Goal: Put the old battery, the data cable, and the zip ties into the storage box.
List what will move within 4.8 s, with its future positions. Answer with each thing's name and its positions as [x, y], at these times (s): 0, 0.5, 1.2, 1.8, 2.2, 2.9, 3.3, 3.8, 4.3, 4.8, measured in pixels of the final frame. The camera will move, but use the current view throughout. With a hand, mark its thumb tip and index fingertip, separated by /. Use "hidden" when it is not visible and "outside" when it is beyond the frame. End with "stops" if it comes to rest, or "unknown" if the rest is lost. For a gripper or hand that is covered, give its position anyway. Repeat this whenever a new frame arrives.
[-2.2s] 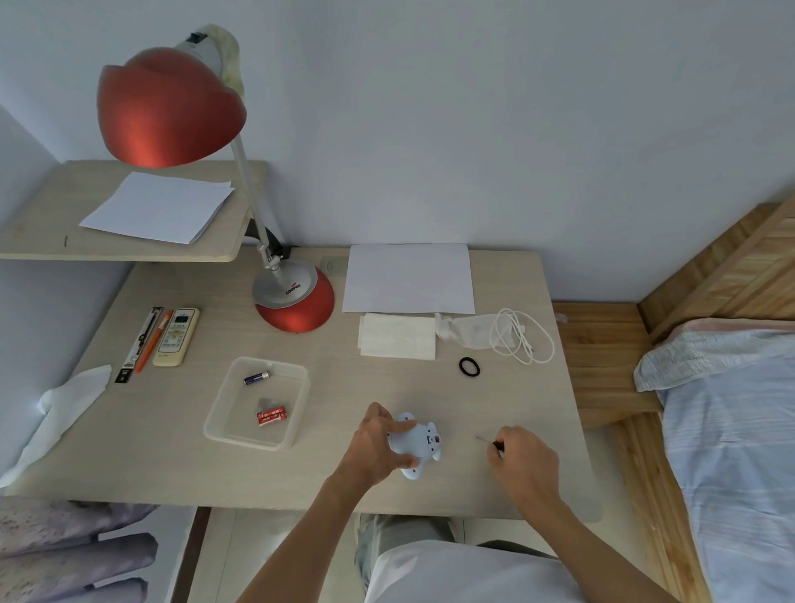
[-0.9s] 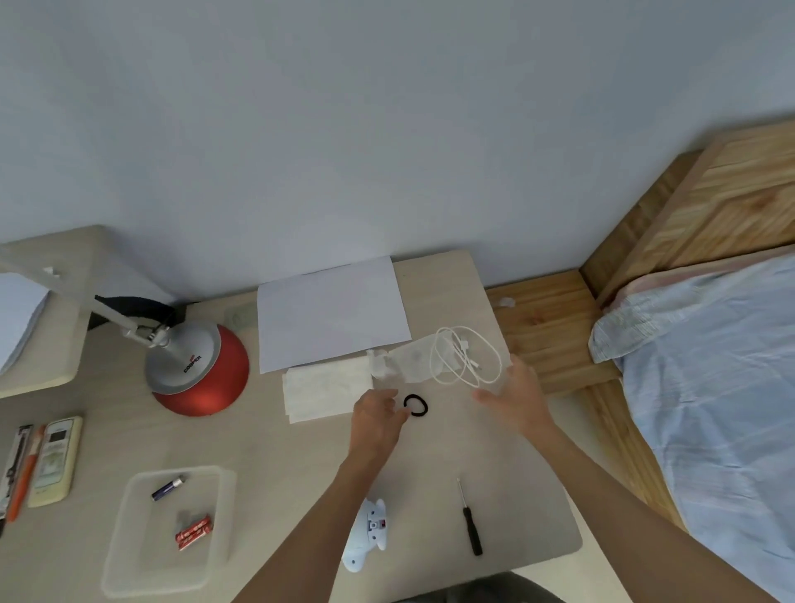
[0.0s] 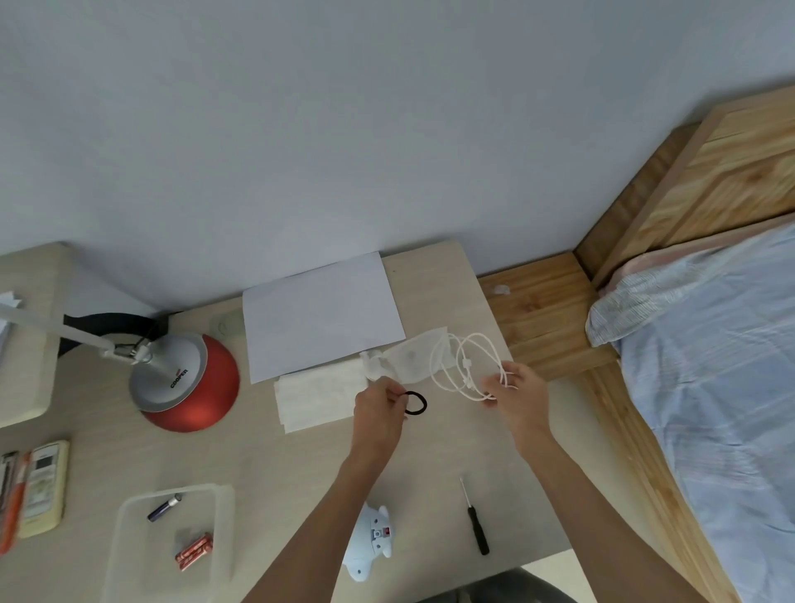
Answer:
small black screwdriver: [475, 518] [475, 518] [475, 518] [475, 518] [475, 518] [475, 518] [475, 518] [475, 518] [474, 505] [445, 522]
black elastic ring tie: [414, 403] [366, 439] [99, 565] [140, 551] [147, 551] [147, 546] [147, 546] [147, 546] [147, 546] [124, 546]
coiled white data cable: [471, 366] [446, 400] [194, 507] [197, 524] [190, 533] [194, 530] [194, 530] [194, 530] [194, 530] [175, 524]
left hand: [399, 399]/[403, 396] [352, 439]/[349, 432] [85, 571]/[79, 563] [132, 555]/[123, 547] [143, 554]/[135, 541] [109, 562]/[97, 517] [141, 564]/[122, 507] [157, 558]/[144, 506] [140, 564]/[151, 510] [116, 573]/[121, 510]
right hand: [484, 384]/[494, 369] [460, 419]/[471, 398] [213, 534]/[224, 501] [211, 550]/[225, 518] [197, 558]/[210, 525] [217, 552]/[249, 503] [316, 555]/[332, 504] [396, 521]/[424, 489] [486, 541]/[485, 515] [456, 558]/[453, 510]

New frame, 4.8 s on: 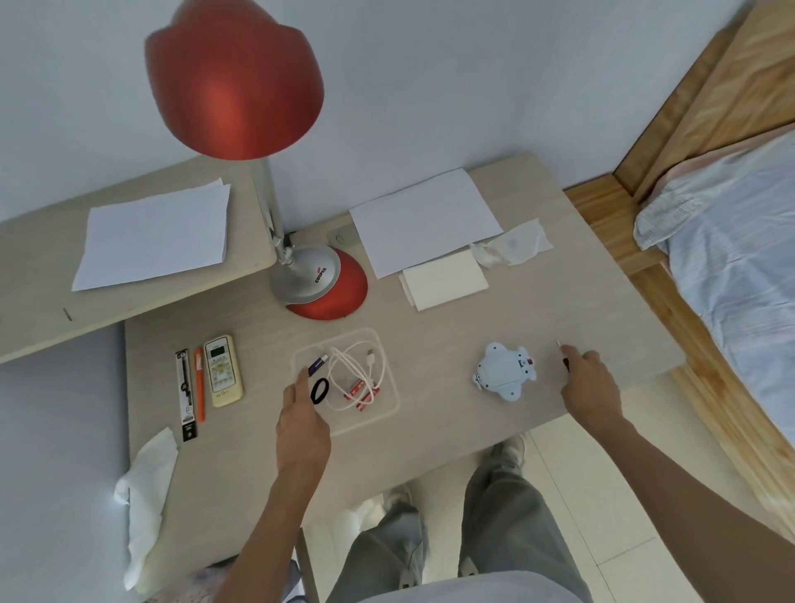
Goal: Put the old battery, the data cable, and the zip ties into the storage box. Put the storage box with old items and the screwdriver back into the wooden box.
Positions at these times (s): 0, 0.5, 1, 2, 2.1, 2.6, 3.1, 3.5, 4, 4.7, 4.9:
small black screwdriver: [566, 362] [526, 383] [734, 451] hidden hidden hidden hidden hidden hidden hidden hidden
black elastic ring tie: [319, 390] [339, 384] [528, 429] outside hidden hidden hidden hidden hidden hidden hidden
coiled white data cable: [354, 374] [393, 371] [592, 420] outside outside hidden hidden hidden hidden hidden hidden
translucent plastic storage box: [347, 380] [377, 382] [593, 443] outside outside hidden hidden hidden hidden hidden hidden
left hand: [309, 418]/[304, 371] [323, 406]/[328, 343] [476, 440]/[505, 354] unknown
right hand: [580, 388]/[568, 357] [526, 389]/[528, 358] [694, 446]/[682, 394] unknown

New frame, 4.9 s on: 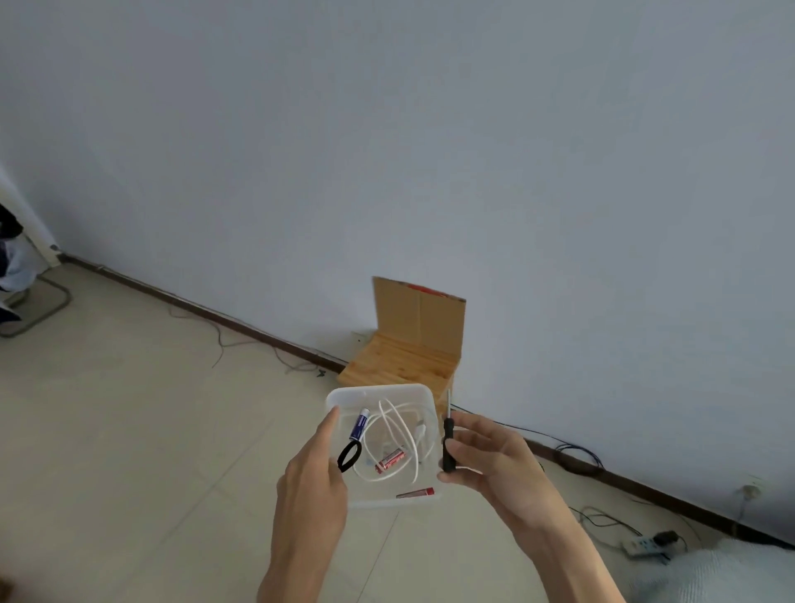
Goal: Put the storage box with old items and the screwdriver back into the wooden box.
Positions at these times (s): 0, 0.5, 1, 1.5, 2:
small black screwdriver: [448, 435] [350, 352] [350, 308] [378, 295] [403, 339]
black elastic ring tie: [349, 455] [272, 362] [291, 310] [335, 289] [361, 321]
coiled white data cable: [394, 440] [309, 356] [320, 309] [355, 290] [377, 324]
translucent plastic storage box: [384, 445] [302, 358] [314, 311] [352, 292] [373, 324]
left hand: [328, 459]/[330, 402] [254, 362]/[266, 320] [275, 309]/[288, 279] [325, 286]/[337, 267] [354, 321]/[365, 306]
right hand: [451, 448]/[440, 423] [349, 361]/[346, 344] [348, 313]/[350, 302] [375, 298]/[379, 292] [401, 342]/[404, 336]

